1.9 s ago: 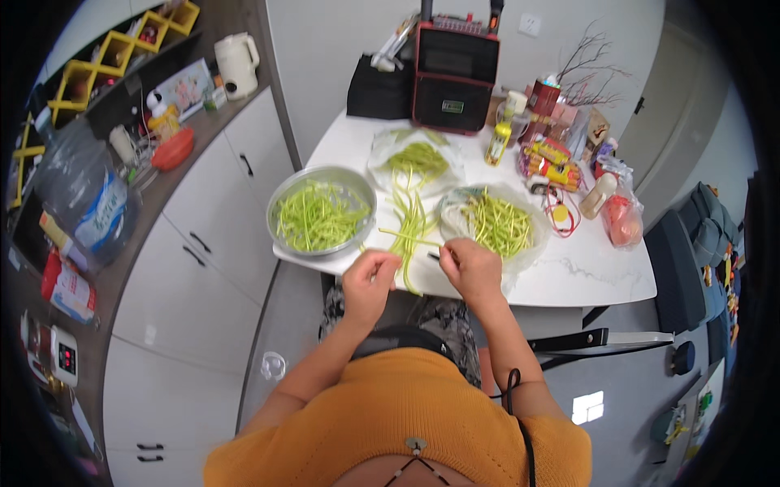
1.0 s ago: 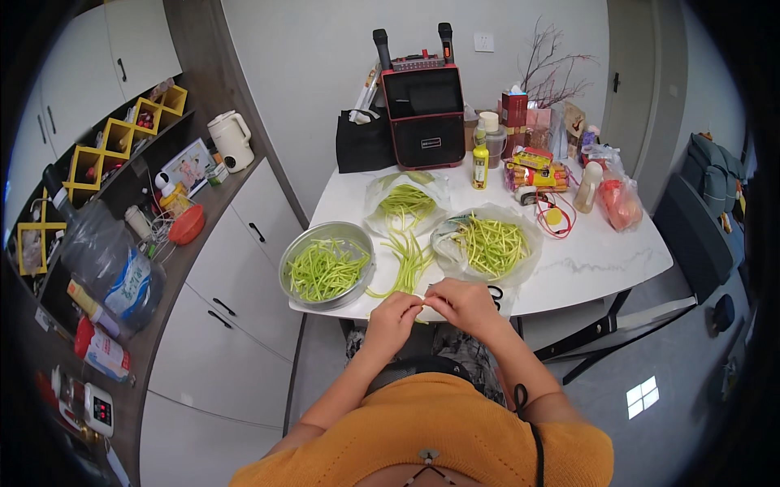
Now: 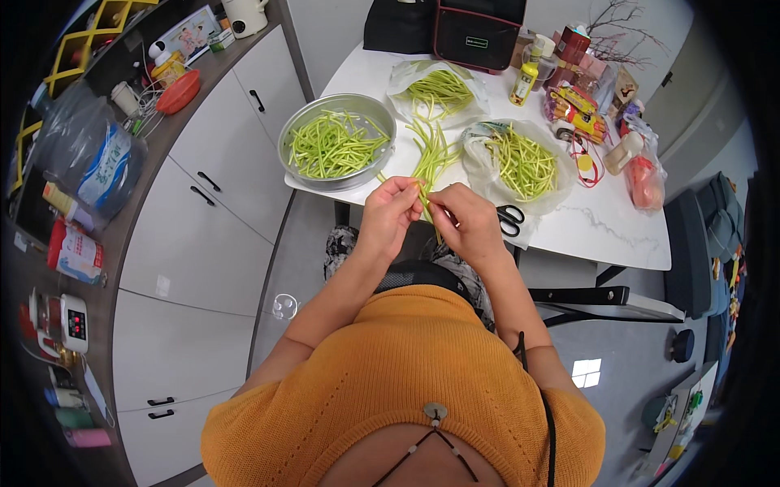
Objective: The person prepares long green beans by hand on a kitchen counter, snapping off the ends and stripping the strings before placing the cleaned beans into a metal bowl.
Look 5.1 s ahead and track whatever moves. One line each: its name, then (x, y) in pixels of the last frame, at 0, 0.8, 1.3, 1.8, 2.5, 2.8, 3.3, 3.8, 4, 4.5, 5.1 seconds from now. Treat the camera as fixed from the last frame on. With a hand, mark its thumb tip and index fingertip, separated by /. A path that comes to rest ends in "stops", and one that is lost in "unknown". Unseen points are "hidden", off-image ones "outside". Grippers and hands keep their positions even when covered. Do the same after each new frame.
long green bean: (424, 198) (426, 192) (425, 189) (389, 171) (403, 187) (428, 190) (435, 186) (440, 191) (438, 180) (424, 187) (431, 186)
left hand: (413, 184)/(419, 182) (416, 185)/(421, 176) (408, 184)/(415, 180) (352, 161)/(359, 153) (375, 169)/(381, 166) (413, 190)/(417, 194) (413, 192)/(414, 197) (418, 195)/(422, 198) (412, 190)/(416, 195) (397, 175)/(402, 177) (423, 195)/(424, 177)
right hand: (435, 205)/(437, 200) (435, 202)/(439, 199) (437, 197)/(441, 193) (513, 157)/(516, 149) (424, 207)/(424, 199) (434, 195)/(434, 190) (444, 192)/(435, 173) (455, 181)/(446, 172) (462, 175)/(459, 163) (447, 195)/(443, 195) (448, 191)/(444, 191)

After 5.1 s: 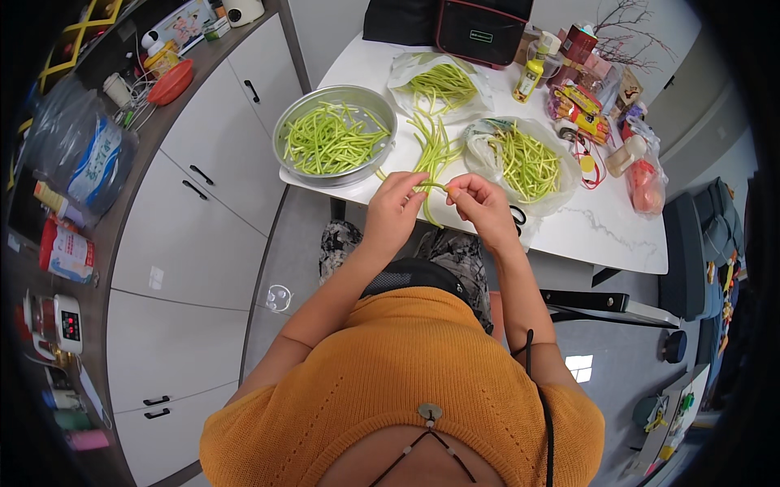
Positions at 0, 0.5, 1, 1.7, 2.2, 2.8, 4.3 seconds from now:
long green bean: (433, 185) (436, 194) (389, 179) (363, 142) hidden hidden hidden
long green bean: hidden hidden hidden hidden (426, 171) (441, 172) (451, 192)
left hand: (424, 194)/(426, 176) (428, 199)/(431, 195) (378, 166)/(381, 164) (357, 155)/(354, 142) (381, 173)/(383, 165) (402, 177)/(407, 161) (434, 213)/(435, 205)
right hand: (451, 191)/(446, 190) (443, 197)/(444, 194) (477, 186)/(479, 182) (441, 175)/(442, 164) (464, 160)/(465, 152) (483, 180)/(474, 174) (468, 180)/(461, 172)

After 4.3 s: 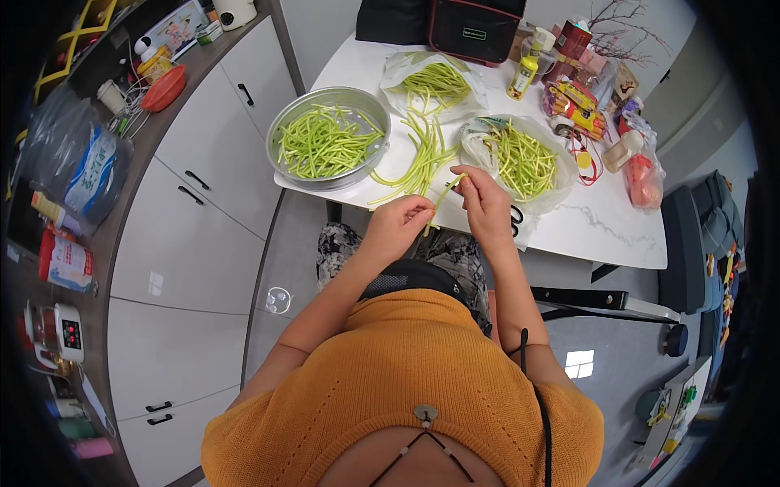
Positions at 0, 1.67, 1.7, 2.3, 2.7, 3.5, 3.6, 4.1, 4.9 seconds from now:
long green bean: (446, 192) (397, 184) (398, 185) (420, 182) (439, 189) (330, 136) (333, 135) hidden hidden
long green bean: hidden hidden hidden hidden hidden hidden hidden (433, 159) (424, 177)
left hand: (430, 214)/(430, 206) (372, 165)/(371, 165) (375, 165)/(374, 165) (407, 190)/(407, 190) (425, 201)/(424, 201) (334, 144)/(331, 140) (332, 144)/(327, 138) (349, 156)/(349, 150) (402, 183)/(403, 175)
right hand: (463, 180)/(456, 172) (487, 171)/(488, 161) (474, 178)/(475, 168) (445, 181)/(446, 181) (448, 181)/(447, 183) (514, 165)/(517, 151) (495, 167)/(496, 157) (445, 160)/(441, 156) (441, 182)/(441, 168)

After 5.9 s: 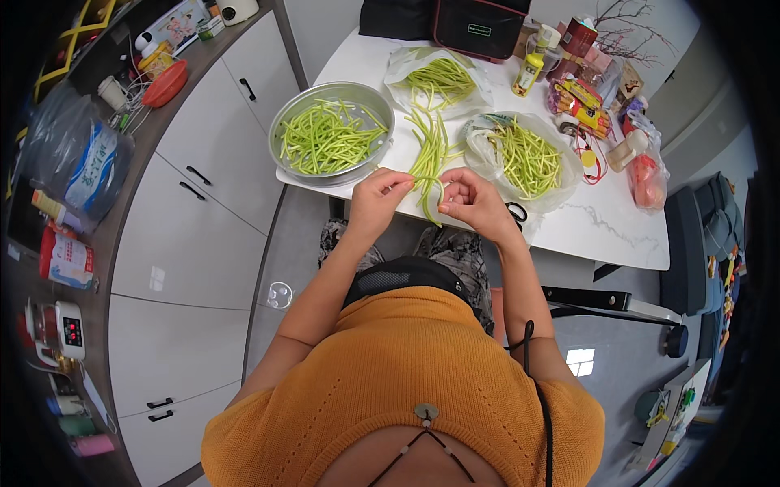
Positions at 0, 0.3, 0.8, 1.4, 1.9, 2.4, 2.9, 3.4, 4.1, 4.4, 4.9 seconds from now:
long green bean: (428, 179) (434, 184) (444, 186) (438, 189) (440, 186) (447, 183) (450, 197) (449, 193) (439, 182) (432, 188) (396, 180)
left hand: (408, 185)/(410, 180) (416, 192)/(418, 188) (422, 199)/(425, 195) (422, 199)/(425, 201) (419, 194)/(426, 199) (432, 197)/(438, 205) (436, 206)/(441, 213) (438, 208)/(445, 213) (426, 196)/(433, 202) (420, 192)/(427, 198) (379, 162)/(387, 165)
right hand: (440, 205)/(434, 182) (444, 204)/(439, 176) (453, 194)/(449, 175) (459, 187)/(455, 178) (455, 191)/(452, 184) (456, 186)/(447, 173) (456, 201)/(449, 188) (457, 185)/(455, 182) (454, 186)/(456, 179) (451, 193)/(448, 188) (470, 191)/(470, 183)

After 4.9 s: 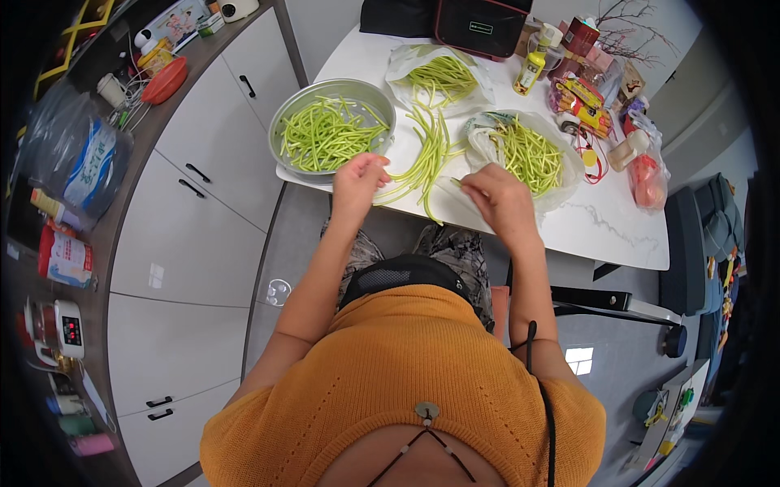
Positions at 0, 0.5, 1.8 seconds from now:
left hand: (380, 160)/(388, 163) (337, 141)/(332, 130) (414, 182)/(419, 171)
right hand: (472, 189)/(472, 181) (486, 169)/(487, 158) (487, 176)/(480, 172)

